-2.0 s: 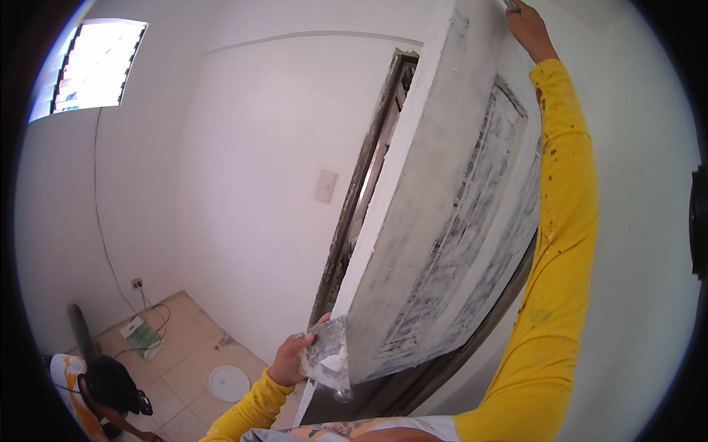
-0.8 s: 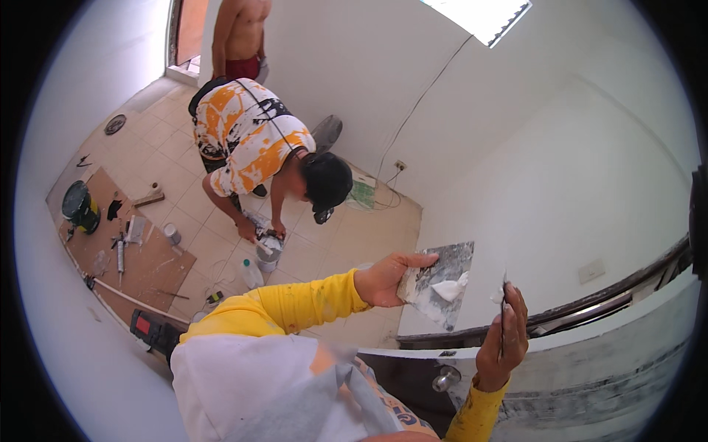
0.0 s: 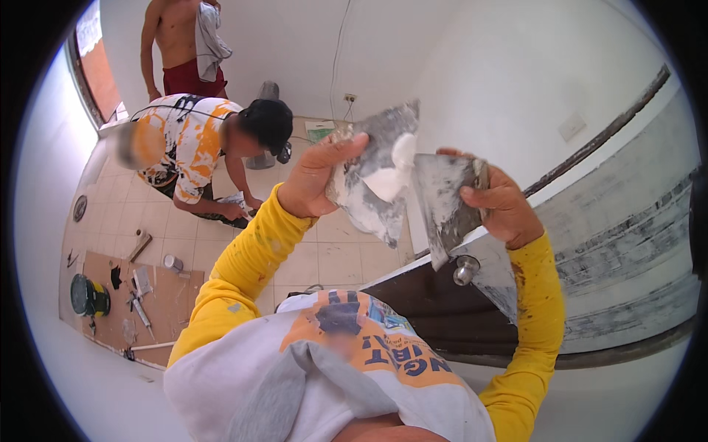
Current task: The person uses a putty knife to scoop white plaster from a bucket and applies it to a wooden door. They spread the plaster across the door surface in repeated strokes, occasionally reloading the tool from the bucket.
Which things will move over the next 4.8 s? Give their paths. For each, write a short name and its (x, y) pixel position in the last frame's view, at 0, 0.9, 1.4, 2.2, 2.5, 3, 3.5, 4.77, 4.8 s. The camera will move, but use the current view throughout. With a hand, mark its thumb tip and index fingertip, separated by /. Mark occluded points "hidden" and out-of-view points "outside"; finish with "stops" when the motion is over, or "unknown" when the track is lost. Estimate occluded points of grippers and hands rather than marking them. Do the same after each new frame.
wide metal putty knife: (376, 171) (533, 164) (541, 212) stops
dark metal putty knife: (448, 202) (554, 221) hidden hidden hidden hidden hidden (676, 120) (674, 126)
plastered wooden panel door: (608, 282) (608, 282) (612, 258) (614, 255) (615, 253) (617, 254) (614, 247) (599, 254) (599, 257)
left hand: (352, 134)/(380, 131) (524, 137)/(522, 134) (546, 195)/(552, 198) stops
right hand: (463, 189)/(442, 158) (555, 234)/(558, 218) unknown

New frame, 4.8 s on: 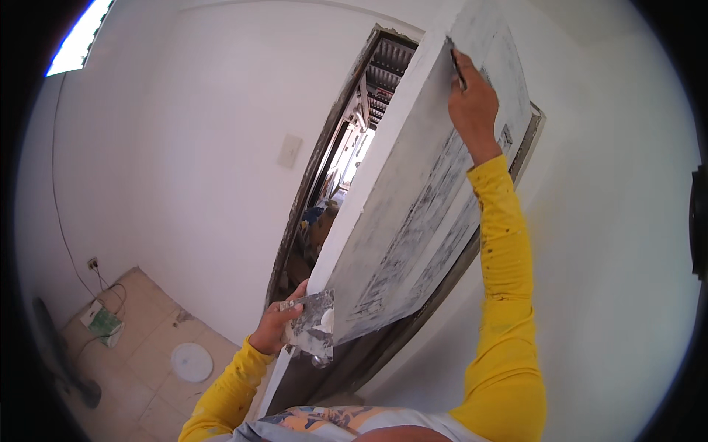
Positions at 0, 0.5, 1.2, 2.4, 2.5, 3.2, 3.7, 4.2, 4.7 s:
wide metal putty knife: (312, 324) (311, 318) (310, 317) (307, 365) (306, 353) (336, 368) (299, 347) (327, 345) (310, 343)
dark metal putty knife: (456, 63) (472, 71) (460, 53) (347, 336) (355, 333) (374, 358) (361, 368) (363, 368) (363, 362)
plastered wooden panel door: (412, 271) (415, 265) (408, 268) (424, 273) (424, 273) (424, 273) (414, 286) (433, 273) (437, 266)
left hand: (303, 306)/(313, 286) (301, 301)/(312, 281) (298, 300)/(310, 280) (287, 339)/(300, 324) (289, 346)/(301, 334) (321, 354)/(334, 349) (276, 338)/(287, 322) (306, 336)/(312, 322) (292, 339)/(296, 322)
right hand: (460, 79)/(456, 53) (482, 88)/(473, 60) (481, 76)/(463, 44) (360, 364)/(343, 354) (358, 366)/(345, 355) (385, 357)/(376, 347) (371, 366)/(365, 361) (371, 366)/(364, 360) (371, 359)/(361, 358)

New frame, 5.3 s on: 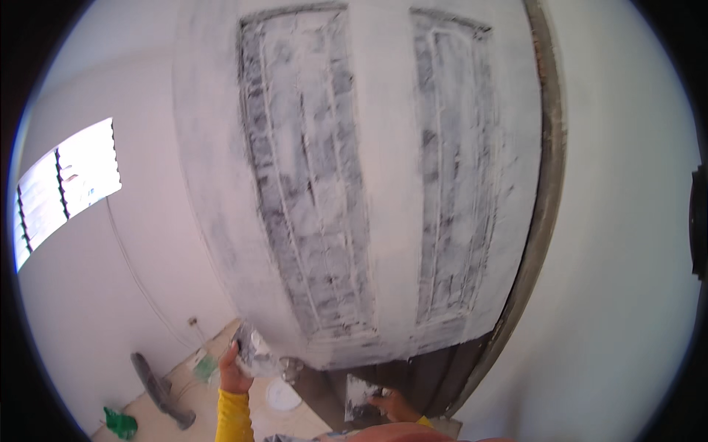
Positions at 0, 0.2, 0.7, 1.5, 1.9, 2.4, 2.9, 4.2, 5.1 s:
wide metal putty knife: (253, 350) (263, 350) (231, 340) (265, 322) (224, 306) (254, 323) (253, 326) (258, 330) (242, 318)
dark metal putty knife: (362, 398) (371, 396) (359, 385) (302, 345) (351, 350) (358, 311) (355, 323) (324, 323) (334, 333)
plastered wooden panel door: (393, 282) (399, 278) (388, 281) (388, 281) (388, 281) (400, 297) (384, 300) (335, 308) (244, 285)
left hand: (234, 341)/(247, 331) (241, 341)/(253, 332) (209, 340)/(220, 325) (257, 319)/(263, 314) (210, 310)/(210, 292) (236, 307)/(248, 305) (238, 316)/(246, 309) (247, 311)/(267, 305) (229, 305)/(243, 302)
right hand: (371, 398)/(367, 389) (378, 398)/(376, 387) (377, 395)/(365, 381) (314, 368)/(286, 350) (357, 352)/(359, 338) (353, 320)/(367, 305) (346, 325)/(361, 309) (324, 336)/(330, 316) (327, 347)/(342, 331)

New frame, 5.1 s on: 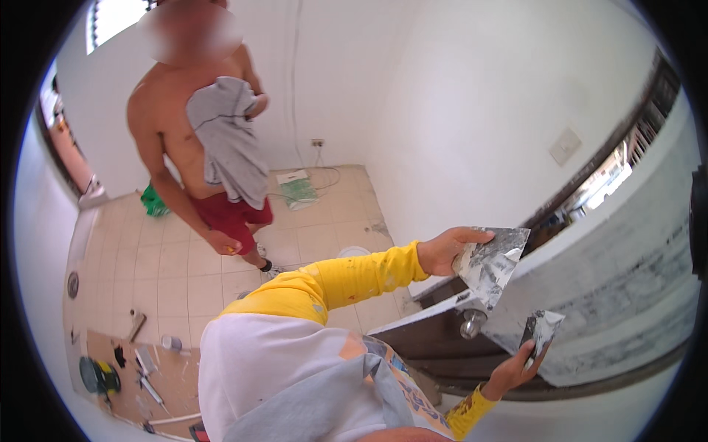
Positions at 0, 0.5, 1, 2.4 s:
wide metal putty knife: (492, 263) (465, 239) (439, 223) (439, 234)
dark metal putty knife: (541, 334) (497, 260) (500, 276) (484, 295)
left hand: (489, 238)/(503, 245) (469, 223)/(484, 224) (427, 198)/(444, 200) (413, 242)/(433, 219)
right hand: (531, 344)/(544, 335) (479, 287)/(473, 268) (494, 304)/(488, 279) (494, 310)/(490, 294)

